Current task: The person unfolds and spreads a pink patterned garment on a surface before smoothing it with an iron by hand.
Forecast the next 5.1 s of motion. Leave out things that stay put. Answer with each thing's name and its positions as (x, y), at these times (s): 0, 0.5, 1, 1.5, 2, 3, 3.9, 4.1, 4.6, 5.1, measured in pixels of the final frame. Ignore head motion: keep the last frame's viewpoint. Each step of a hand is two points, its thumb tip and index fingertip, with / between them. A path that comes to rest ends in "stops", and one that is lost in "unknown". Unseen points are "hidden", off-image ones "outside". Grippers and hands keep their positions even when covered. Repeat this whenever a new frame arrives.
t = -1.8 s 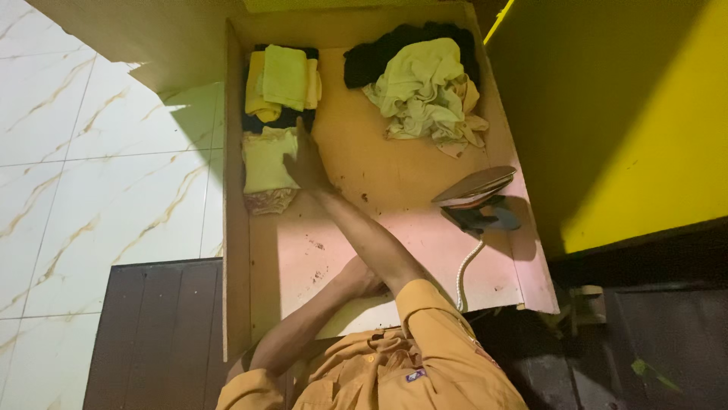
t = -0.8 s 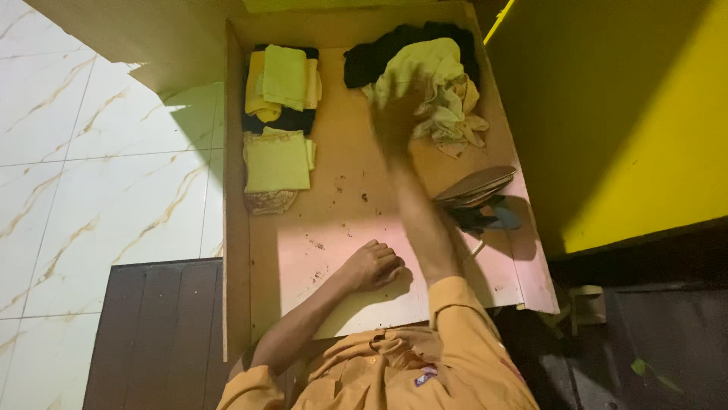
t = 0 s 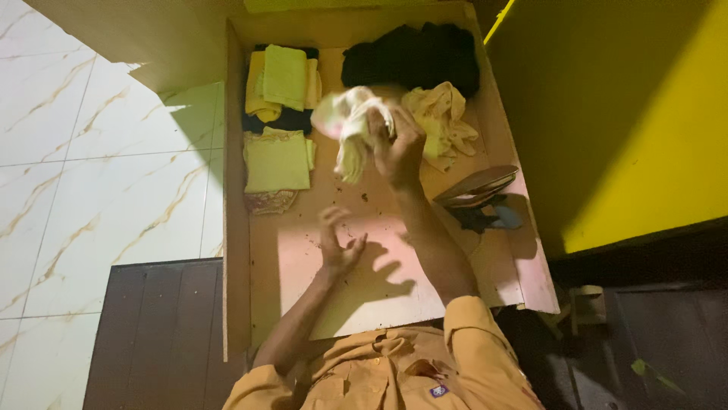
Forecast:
pink and cream patterned baby shirt: (357, 125) (333, 230) (369, 233) (366, 244) (374, 221) (369, 232) (389, 227) (383, 237) (365, 230) (339, 295)
left hand: (367, 231)/(352, 215) (325, 231)/(313, 214) (336, 201)/(334, 180) (349, 200)/(332, 177) (351, 207)/(341, 194) (344, 206)/(339, 204) (357, 234)/(344, 210) (366, 235)/(356, 221) (287, 231)/(290, 227) (199, 281)/(189, 254)
right hand: (374, 116)/(372, 118) (367, 236)/(366, 228) (366, 193)/(375, 171) (362, 216)/(366, 198) (382, 187)/(387, 174) (360, 228)/(364, 190) (408, 192)/(409, 179) (388, 204)/(388, 186) (416, 215)/(415, 203) (466, 287)/(460, 259)

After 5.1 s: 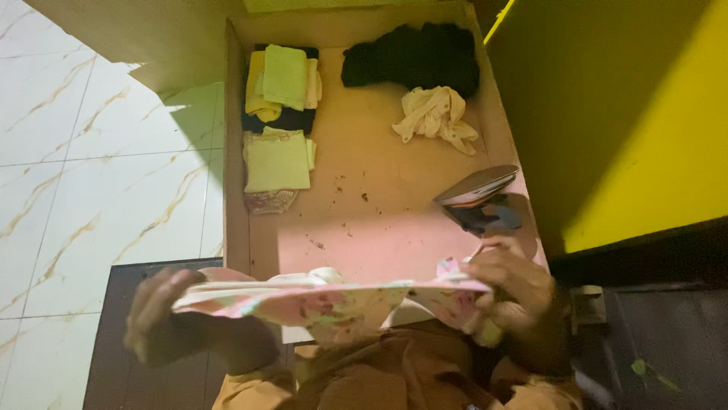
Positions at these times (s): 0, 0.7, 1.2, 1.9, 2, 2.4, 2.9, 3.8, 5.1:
pink and cream patterned baby shirt: (341, 302) (364, 268) (361, 270) (370, 275) (373, 275) (370, 287) (369, 277) (363, 250) (369, 239)
left hand: (200, 289)/(189, 261) (281, 178)/(276, 178) (370, 256)/(371, 228) (324, 288)/(318, 282) (328, 306)/(322, 298) (342, 262)/(336, 237) (339, 242)/(325, 231) (314, 233)/(301, 214) (382, 299)/(381, 258)
right hand: (468, 291)/(462, 263) (426, 216)/(428, 204) (391, 233)/(393, 200) (380, 236)/(379, 228) (378, 233)/(380, 226) (372, 226)/(378, 212) (389, 205)/(391, 199) (384, 206)/(393, 190) (431, 262)/(444, 237)

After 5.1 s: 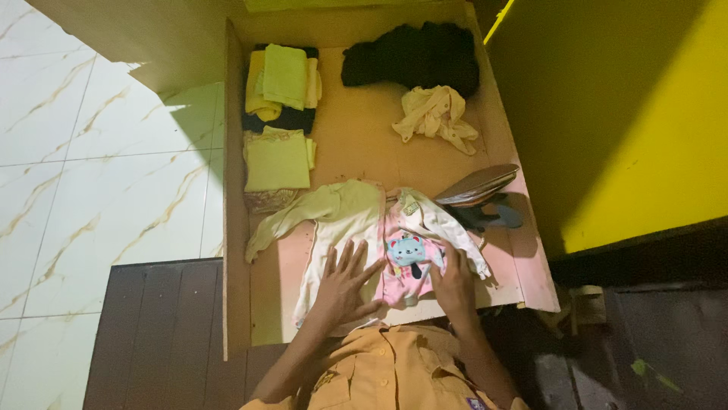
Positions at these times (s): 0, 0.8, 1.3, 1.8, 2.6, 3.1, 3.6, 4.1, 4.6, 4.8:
pink and cream patterned baby shirt: (370, 241) (373, 252) (373, 259) (366, 237) (373, 228) (376, 233) (373, 229) (373, 234) (371, 242) (370, 241)
left hand: (382, 302)/(381, 260) (355, 257)/(361, 241) (353, 207)/(345, 191) (345, 187)/(351, 183) (370, 219)/(371, 194) (366, 246)/(368, 226) (359, 290)/(359, 286) (313, 262)/(316, 260) (376, 311)/(370, 286) (372, 311)/(370, 288)
right hand: (432, 264)/(444, 239) (399, 233)/(405, 219) (389, 196)/(396, 190) (389, 151)/(402, 148) (409, 276)/(402, 266) (405, 293)/(410, 274) (395, 298)/(391, 285) (397, 315)/(395, 301) (378, 217)/(383, 215) (366, 180)/(370, 173)

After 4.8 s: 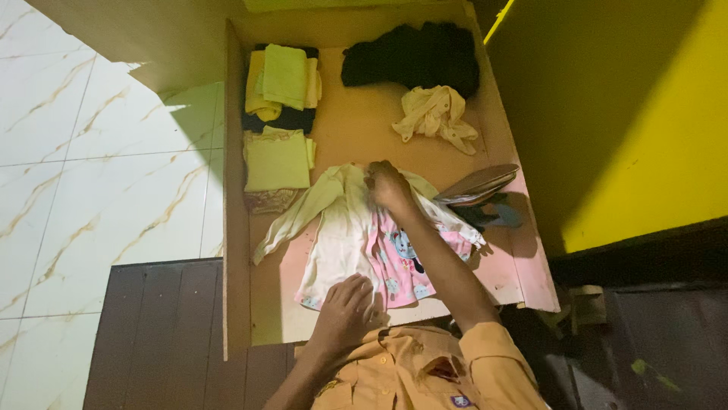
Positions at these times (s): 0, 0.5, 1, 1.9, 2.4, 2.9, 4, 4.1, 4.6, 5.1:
pink and cream patterned baby shirt: (370, 239) (370, 238) (366, 232) (369, 234) (373, 231) (377, 237) (387, 251) (389, 253) (395, 252) (393, 244)
left hand: (371, 309)/(370, 287) (370, 310)/(366, 284) (371, 312)/(365, 283) (316, 283)/(312, 266) (366, 252)/(358, 235) (398, 268)/(382, 227) (336, 200)/(333, 198) (357, 190)/(354, 188) (398, 188)/(383, 193) (363, 170)/(361, 176)
right hand: (366, 178)/(370, 171) (362, 158)/(367, 153) (358, 158)/(360, 152) (373, 177)/(379, 159) (414, 222)/(418, 211) (491, 249)/(516, 252) (394, 248)/(399, 222) (408, 262)/(419, 243) (430, 304)/(448, 329) (437, 292)/(442, 296)

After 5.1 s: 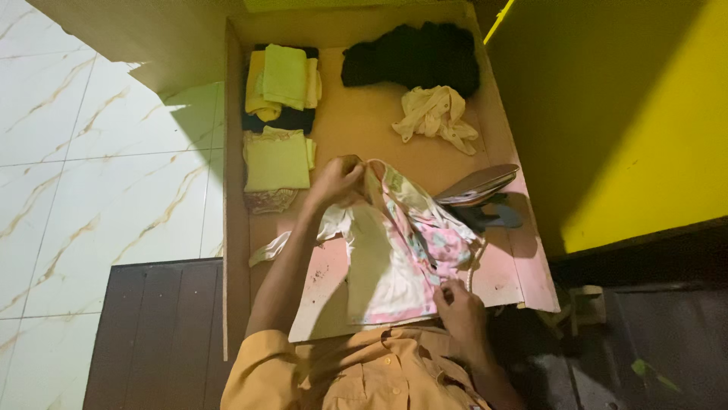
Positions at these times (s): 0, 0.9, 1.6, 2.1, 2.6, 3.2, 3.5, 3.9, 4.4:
pink and cream patterned baby shirt: (392, 243) (389, 240) (388, 244) (376, 239) (387, 302) (392, 176) (375, 183) (363, 232) (364, 230)
left hand: (362, 168)/(360, 174) (338, 217)/(348, 202) (326, 220)/(332, 211) (302, 206)/(302, 186) (255, 262)/(229, 239) (282, 131)/(267, 89) (294, 221)/(294, 203) (312, 295)/(317, 283) (361, 257)/(347, 218)
right hand: (437, 290)/(442, 294) (409, 304)/(415, 276) (441, 285)/(440, 274) (479, 278)/(483, 268) (561, 345)/(585, 325) (554, 125)/(554, 131) (491, 236)/(494, 227) (434, 298)/(437, 285) (385, 257)/(399, 220)

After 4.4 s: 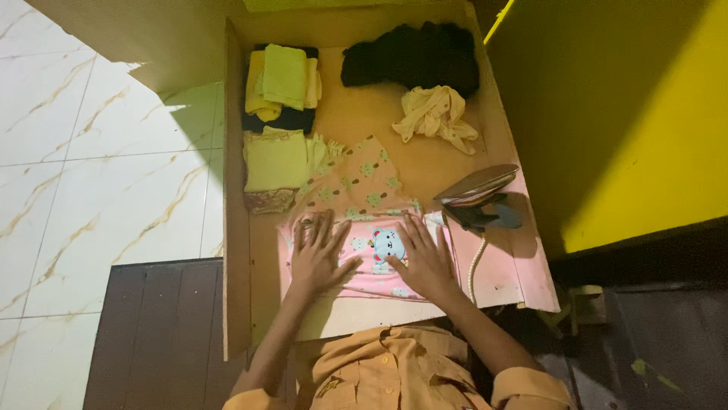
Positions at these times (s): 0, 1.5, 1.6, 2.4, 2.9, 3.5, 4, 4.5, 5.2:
clothes iron: (479, 198) (480, 196) (479, 194) (377, 263) (380, 275) (386, 263) (357, 281) (404, 276) (392, 256)
left hand: (361, 258)/(347, 220) (350, 287)/(291, 260) (351, 288)/(291, 260) (303, 277)/(292, 255) (305, 277)/(293, 255) (287, 282)/(275, 262) (284, 279)/(277, 261) (298, 279)/(289, 256) (308, 268)/(294, 247)
right hand: (385, 259)/(399, 222) (495, 214)/(503, 206) (493, 209)/(499, 204) (355, 283)/(367, 257) (358, 292)/(372, 269) (372, 284)/(390, 257) (330, 301)/(342, 282) (389, 279)/(403, 270) (377, 268)/(381, 251)

